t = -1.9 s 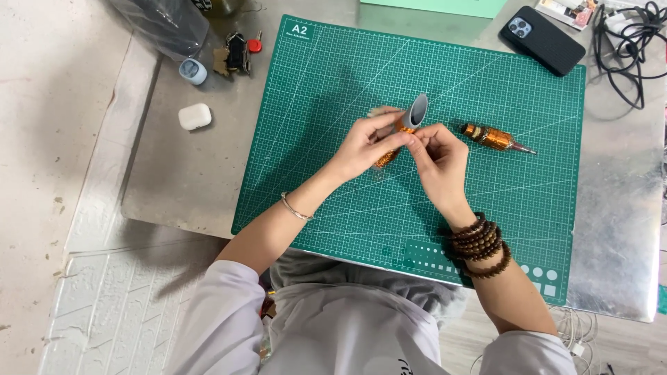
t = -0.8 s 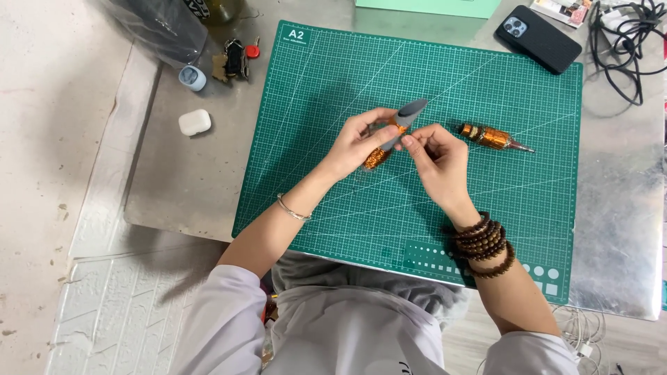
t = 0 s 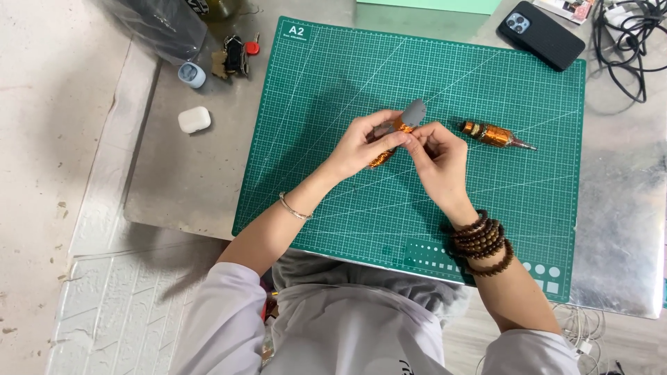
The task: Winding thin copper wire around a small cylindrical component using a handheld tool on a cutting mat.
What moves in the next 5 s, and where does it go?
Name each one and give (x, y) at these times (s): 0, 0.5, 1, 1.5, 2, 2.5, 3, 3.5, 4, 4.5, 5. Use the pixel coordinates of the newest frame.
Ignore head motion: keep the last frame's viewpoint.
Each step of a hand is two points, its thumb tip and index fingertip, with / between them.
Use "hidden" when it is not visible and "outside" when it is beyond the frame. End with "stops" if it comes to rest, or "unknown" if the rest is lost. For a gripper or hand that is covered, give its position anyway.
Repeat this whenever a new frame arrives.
gray tube wound with copper wire: (397, 133) (392, 135) (398, 132) (398, 136) (388, 138) (373, 123) (343, 105) (384, 127) (392, 137) stops
copper-wound motor rotor: (496, 135) (496, 135) (496, 135) (496, 135) (496, 135) (482, 128) (496, 119) stops
left hand: (406, 136)/(415, 121) (393, 120)/(405, 107) (402, 131)/(410, 116) (399, 128)/(409, 118) (397, 133)/(405, 128) (380, 115)/(390, 111) (344, 91)/(360, 88) (388, 124)/(395, 110) (396, 128)/(410, 114) (399, 126)/(410, 109) (400, 133)/(409, 111)
right hand: (402, 134)/(403, 142) (409, 131)/(410, 140) (405, 132)/(404, 140) (403, 133)/(406, 142) (418, 137)/(417, 127) (485, 132)/(498, 123) (492, 130)/(506, 115) (400, 137)/(399, 129) (399, 131)/(398, 135) stops

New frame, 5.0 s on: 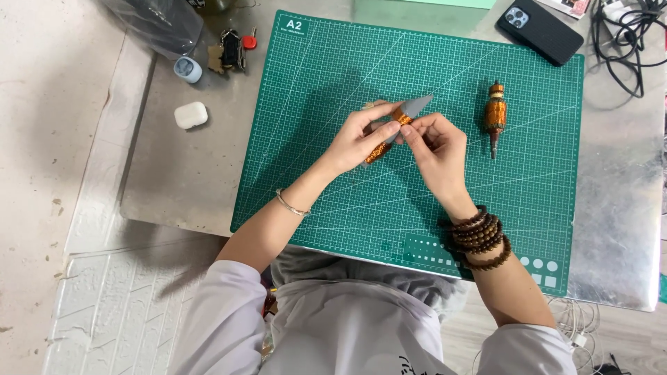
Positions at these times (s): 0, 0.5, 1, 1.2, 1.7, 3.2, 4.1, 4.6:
right hand: (400, 123)/(400, 129) (406, 124)/(406, 132) (405, 125)/(406, 130) (401, 125)/(401, 130) (400, 125)/(399, 130) (403, 127)/(402, 132) (405, 130)/(405, 132) (410, 131)/(407, 135)

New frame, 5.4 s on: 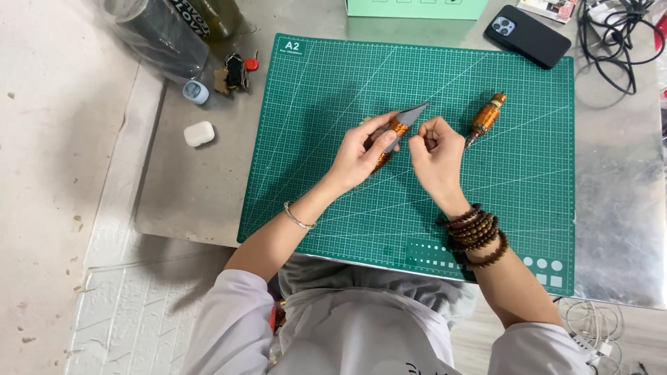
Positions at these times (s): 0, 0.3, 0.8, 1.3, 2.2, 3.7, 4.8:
gray tube wound with copper wire: (394, 136) (387, 131) (381, 128) (363, 116) (335, 100) (256, 72) (381, 121)
left hand: (393, 134)/(401, 113) (386, 129)/(394, 108) (377, 124)/(386, 103) (359, 109)/(368, 85) (330, 93)/(338, 67) (240, 67)/(254, 49) (381, 129)/(385, 101)
right hand: (419, 139)/(417, 142) (426, 136)/(424, 139) (442, 128)/(440, 129) (447, 119)/(445, 121) (489, 105)/(489, 106) (516, 106)/(518, 116) (389, 137)/(395, 108)

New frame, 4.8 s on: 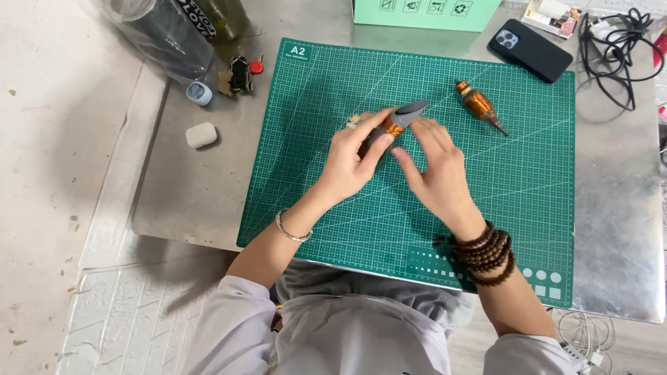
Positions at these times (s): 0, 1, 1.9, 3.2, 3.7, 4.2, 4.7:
gray tube wound with copper wire: (389, 130) (395, 151) (397, 146) (394, 146) (390, 147) (387, 150) (387, 186)
left hand: (388, 138)/(392, 111) (396, 141)/(413, 129) (393, 138)/(407, 123) (398, 141)/(407, 125) (389, 134)/(402, 120) (387, 146)/(402, 124) (392, 193)/(397, 173)
right hand: (396, 147)/(403, 118) (408, 142)/(401, 151) (407, 144)/(404, 153) (403, 145)/(407, 141) (407, 142)/(406, 144) (403, 148)/(403, 154) (400, 171)/(404, 179)

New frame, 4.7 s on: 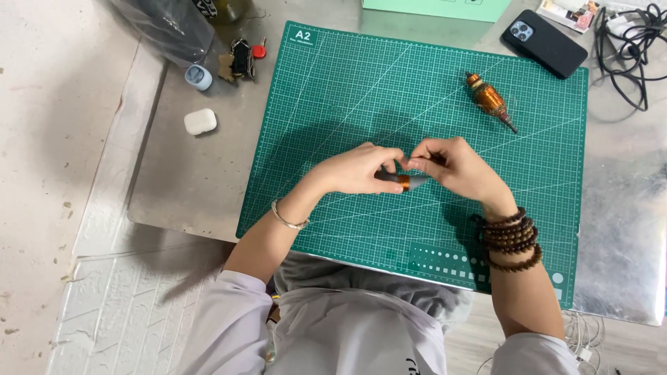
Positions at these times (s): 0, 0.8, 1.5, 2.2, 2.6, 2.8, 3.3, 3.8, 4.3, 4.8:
gray tube wound with copper wire: (393, 181) (395, 178) (393, 137) (391, 152) (391, 127) (391, 123) (393, 129) (389, 126) stops
left hand: (399, 189)/(404, 168) (406, 184)/(408, 166) (404, 146)/(405, 131) (400, 163)/(405, 144) (400, 134)/(400, 108) (397, 128)/(397, 105) (404, 134)/(405, 106) (397, 131)/(399, 103) (397, 135)/(398, 106) (397, 136)/(397, 110)
right hand: (408, 166)/(412, 175) (412, 170)/(411, 179) (412, 162)/(412, 170) (415, 159)/(416, 168) (418, 153)/(416, 162) (421, 148)/(418, 155) (427, 152)/(425, 158) (435, 145)/(430, 150) (423, 148)/(422, 119) (415, 138)/(415, 142)

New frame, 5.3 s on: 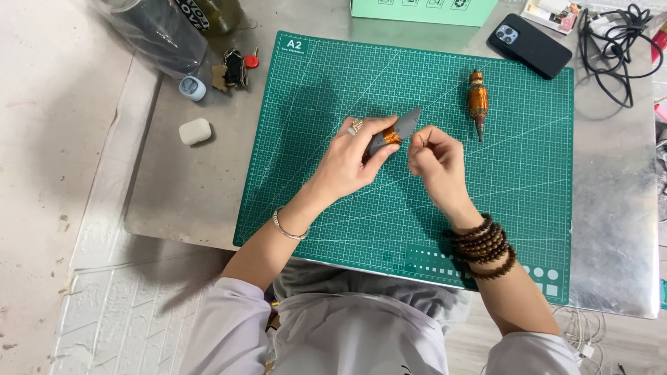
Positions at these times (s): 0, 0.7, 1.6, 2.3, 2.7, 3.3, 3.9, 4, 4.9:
gray tube wound with copper wire: (386, 139) (380, 135) (315, 101) (285, 90) (270, 84) (326, 98) (368, 119) (371, 121) (375, 158)
left hand: (393, 147)/(396, 123) (389, 141)/(387, 114) (327, 106)/(310, 78) (295, 90)/(272, 61) (277, 85)/(257, 59) (336, 104)/(329, 76) (375, 127)/(371, 102) (381, 130)/(376, 102) (383, 171)/(380, 155)
right hand: (412, 148)/(411, 155) (427, 145)/(425, 151) (454, 129)/(454, 133) (493, 114)/(495, 116) (504, 113)/(507, 119) (500, 111)/(509, 82) (391, 132)/(401, 114) (394, 135)/(392, 131) (394, 156)/(390, 163)

